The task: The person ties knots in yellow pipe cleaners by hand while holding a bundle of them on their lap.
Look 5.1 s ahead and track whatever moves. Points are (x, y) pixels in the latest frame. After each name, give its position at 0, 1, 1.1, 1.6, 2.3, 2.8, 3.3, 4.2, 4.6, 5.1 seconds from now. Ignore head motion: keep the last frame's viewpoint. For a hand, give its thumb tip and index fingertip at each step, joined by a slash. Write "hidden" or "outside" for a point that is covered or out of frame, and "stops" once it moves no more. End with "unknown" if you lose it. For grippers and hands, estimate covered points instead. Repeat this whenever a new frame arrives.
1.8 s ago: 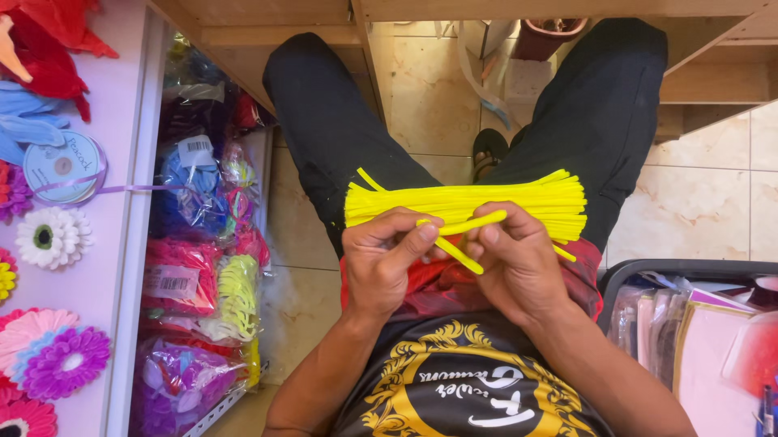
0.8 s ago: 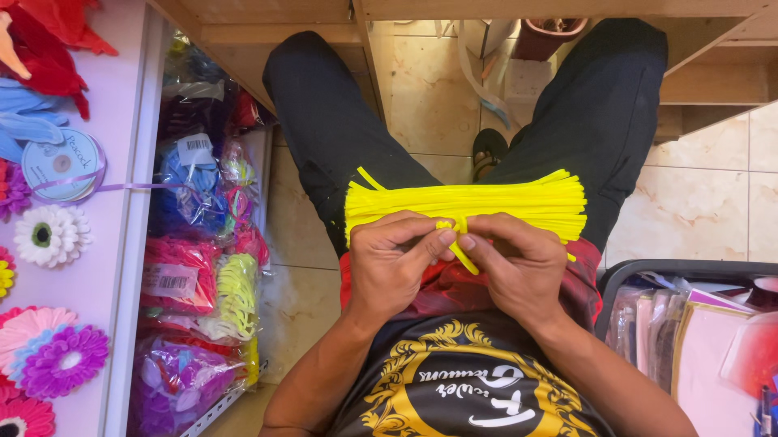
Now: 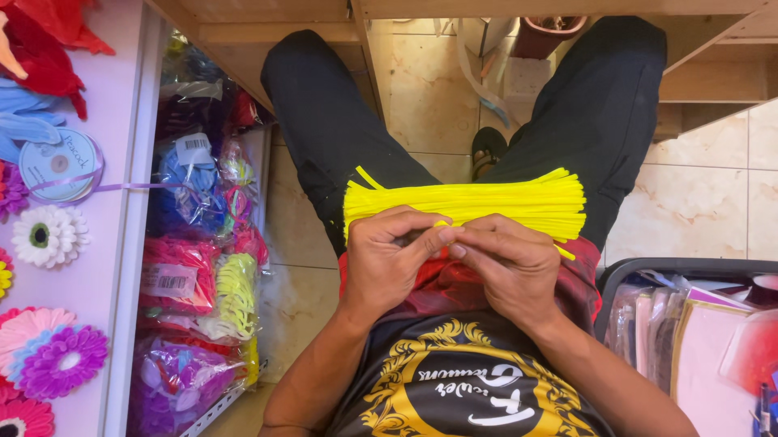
yellow pipe cleaner: (445, 227) (458, 239) (460, 238) (455, 222) (452, 224) (463, 238) (460, 247) (444, 235) (441, 174) hidden
left hand: (453, 227)/(450, 223) (450, 253)/(447, 261) (453, 254)/(450, 262) (457, 238)/(452, 251) (449, 240)/(445, 257) (459, 251)/(447, 273) (456, 245)/(447, 270) (441, 243)/(425, 265) (431, 218)/(430, 230) (414, 224)/(410, 231)
right hand: (448, 245)/(450, 234) (483, 235)/(476, 232) (479, 228)/(476, 226) (481, 213)/(472, 215) (464, 223)/(462, 217) (460, 244)/(455, 203) (462, 230)/(459, 238) (453, 231)/(438, 227) (455, 164)/(447, 158) (430, 45)/(433, 35)

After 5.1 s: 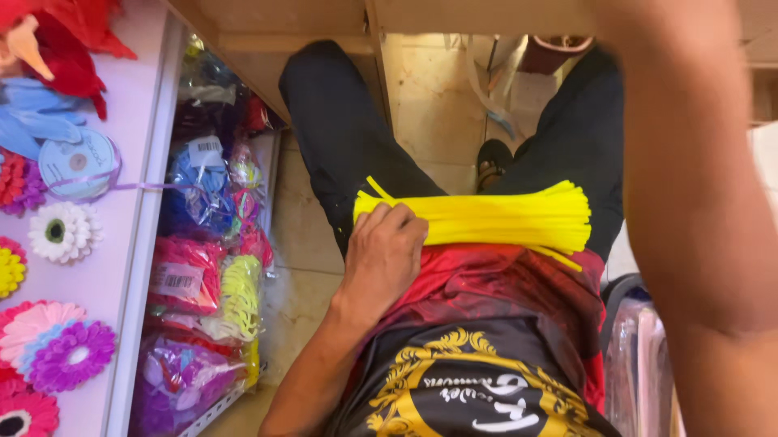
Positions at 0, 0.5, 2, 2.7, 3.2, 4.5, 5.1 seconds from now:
yellow pipe cleaner: hidden (448, 251) (443, 246) (439, 303) (430, 261) (454, 269) (429, 253)
yellow pipe cleaner: hidden hidden (456, 247) (495, 198) (463, 265) (559, 284) (559, 284)
left hand: (423, 232)/(419, 239) (433, 251)/(440, 243) (406, 239)/(393, 220) (408, 272)/(409, 261) (336, 224)/(356, 212) (442, 238)/(446, 244) (401, 213)/(410, 217)
right hand: (447, 62)/(449, 53) (457, 251)/(458, 254) (471, 245)/(476, 259) (512, 205)/(505, 209) (484, 298)/(468, 278) (465, 255)/(446, 245) (466, 287)/(446, 305)

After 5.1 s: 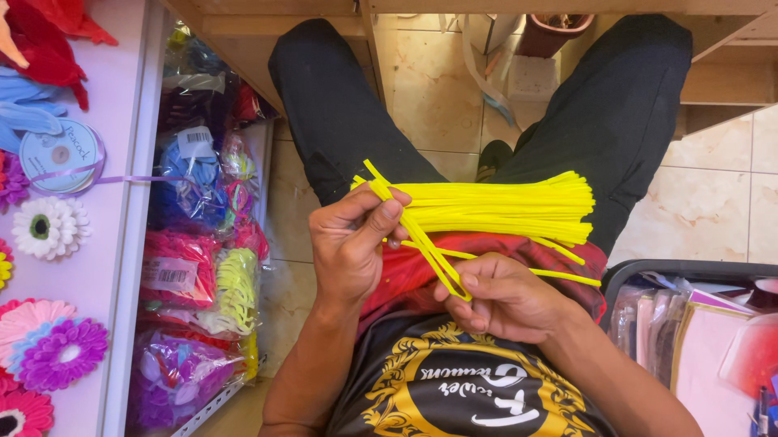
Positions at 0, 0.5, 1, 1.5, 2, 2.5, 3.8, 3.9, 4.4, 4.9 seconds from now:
yellow pipe cleaner: (424, 244) (419, 239) (434, 277) (452, 242) (451, 239) (441, 240) (438, 238) (437, 239) (446, 242) (458, 255)
left hand: (394, 202)/(404, 206) (394, 197)/(402, 198) (429, 219)/(428, 225) (459, 236)/(455, 245) (454, 240)/(467, 223) (440, 223)/(447, 223) (430, 221)/(434, 216) (426, 219)/(432, 217) (430, 227)/(435, 227) (453, 241)/(453, 247)
right hand: (463, 278)/(442, 297) (458, 283)/(446, 297) (433, 290)/(424, 289) (451, 267)/(453, 272) (448, 261)/(452, 263) (450, 262)/(434, 240) (442, 267)/(437, 259) (449, 261)/(440, 256) (486, 260)/(484, 229) (476, 249)/(464, 254)

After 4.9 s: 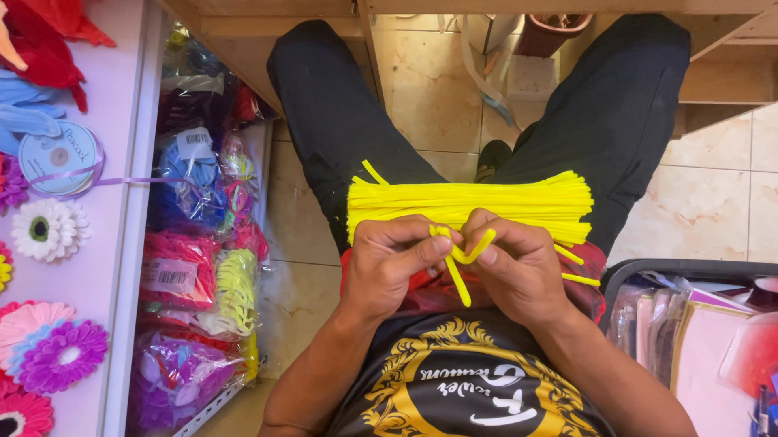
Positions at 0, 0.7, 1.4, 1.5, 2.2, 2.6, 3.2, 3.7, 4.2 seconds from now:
yellow pipe cleaner: (457, 255) (453, 245) (450, 244) (451, 244) (461, 240) (461, 239) (462, 236) (459, 236) (454, 236)
left hand: (452, 240)/(452, 247) (462, 245)/(455, 229) (451, 227)/(451, 229) (446, 228)/(451, 232) (451, 250)/(452, 262) (457, 257)/(459, 269) (466, 253)/(455, 277) (454, 247)/(447, 265) (454, 249)/(440, 272)
right hand: (475, 248)/(463, 253) (461, 252)/(465, 240) (451, 252)/(453, 240) (452, 252)/(453, 242) (485, 240)/(478, 230) (479, 237)/(477, 231) (478, 219)/(484, 225) (472, 239)/(468, 237) (463, 245)/(463, 236)

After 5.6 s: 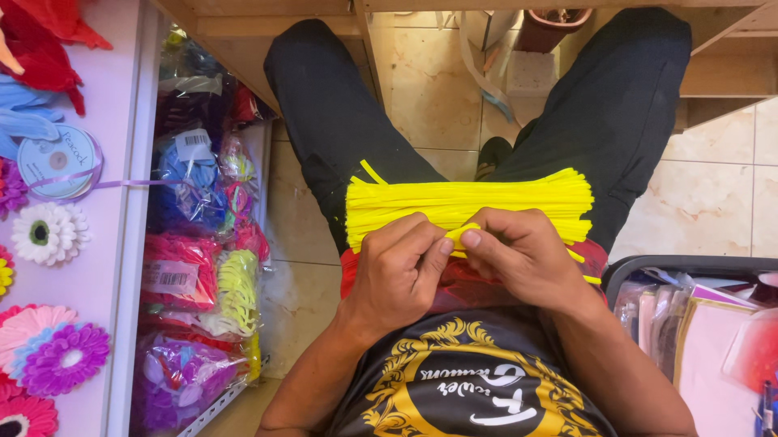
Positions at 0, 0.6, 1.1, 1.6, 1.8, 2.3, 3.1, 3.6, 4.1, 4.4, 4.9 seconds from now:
yellow pipe cleaner: (459, 237) (462, 256) (445, 162) hidden hidden hidden hidden hidden hidden hidden hidden
yellow pipe cleaner: (493, 262) (493, 262) (493, 262) (493, 262) (485, 258) (514, 195) (512, 201) (461, 300) (461, 313) (432, 242) (417, 238)
left hand: (449, 236)/(445, 256) (454, 253)/(451, 283) (439, 232)/(429, 232) (423, 253)/(423, 250) (429, 251)/(422, 260) (429, 257)/(432, 250) (363, 211)/(373, 202) (446, 235)/(445, 245) (459, 242)/(453, 256) (413, 214)/(417, 232) (395, 205)/(403, 212)
right hand: (467, 229)/(466, 255) (465, 244)/(479, 269) (452, 158)/(449, 155) (421, 52)/(426, 30) (439, 283)/(418, 245) (497, 240)/(471, 207) (615, 204)/(605, 189) (460, 251)/(461, 239) (450, 262)/(451, 254) (471, 245)/(422, 258) (456, 274)/(435, 284)

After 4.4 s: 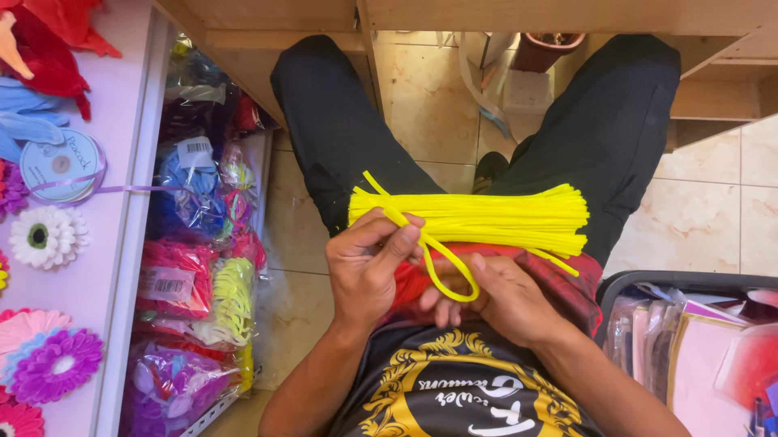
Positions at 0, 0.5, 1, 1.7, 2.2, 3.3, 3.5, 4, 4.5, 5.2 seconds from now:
yellow pipe cleaner: (435, 252) (420, 249) (421, 252) (429, 261) (385, 247) (448, 283) (450, 263) (454, 259) (440, 252) (443, 247)
left hand: (415, 225)/(420, 242) (398, 216)/(405, 223) (394, 211)/(403, 213) (405, 217)/(409, 235) (351, 198)/(359, 203) (440, 234)/(433, 262) (454, 251)/(454, 260) (450, 258)/(467, 250) (440, 230)/(441, 249) (442, 230)/(448, 237)
right hand: (471, 257)/(422, 268) (456, 284)/(435, 294) (458, 292)/(437, 292) (435, 288)/(431, 303) (463, 282)/(449, 283) (449, 310)/(447, 302) (446, 290)/(448, 293) (447, 278)/(449, 282) (446, 278)/(430, 257) (445, 271)/(441, 267)

